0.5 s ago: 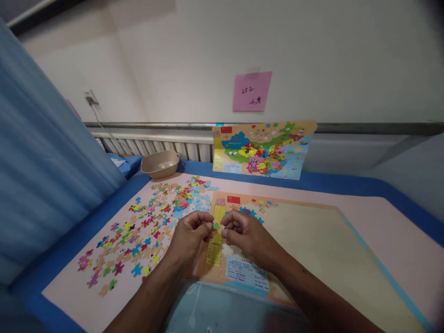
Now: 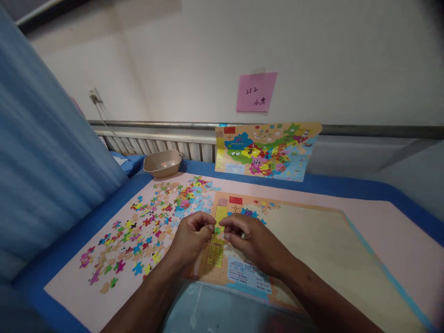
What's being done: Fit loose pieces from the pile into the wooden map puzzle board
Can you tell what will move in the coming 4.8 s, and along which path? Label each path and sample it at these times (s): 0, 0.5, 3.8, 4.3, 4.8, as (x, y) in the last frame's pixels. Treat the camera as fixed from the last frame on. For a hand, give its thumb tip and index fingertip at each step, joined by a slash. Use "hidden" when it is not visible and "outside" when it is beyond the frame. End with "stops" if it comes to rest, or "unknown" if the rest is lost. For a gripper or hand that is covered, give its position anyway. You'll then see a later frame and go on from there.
small green puzzle piece: (217, 228) (219, 228) (202, 229) stops
right hand: (225, 236)/(219, 231) (228, 235)/(224, 231) (286, 209)/(287, 210) stops

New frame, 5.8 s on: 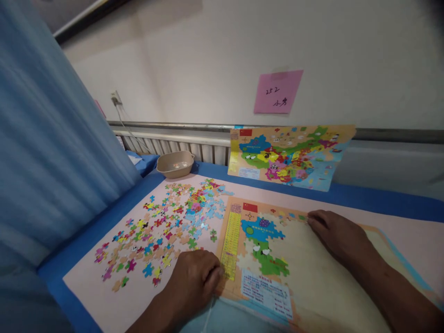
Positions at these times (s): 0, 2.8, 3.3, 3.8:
left hand: (216, 265)/(216, 277) (181, 241)/(182, 250) (161, 240)/(165, 245) (168, 210)/(171, 216)

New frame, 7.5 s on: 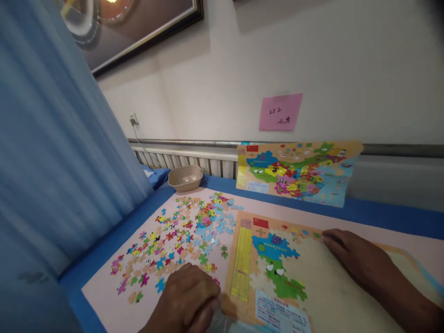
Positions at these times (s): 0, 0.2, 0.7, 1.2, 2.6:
left hand: (216, 298)/(221, 299) (200, 265)/(205, 269) (191, 255)/(196, 259) (194, 259)/(199, 267) (201, 269)/(199, 266)

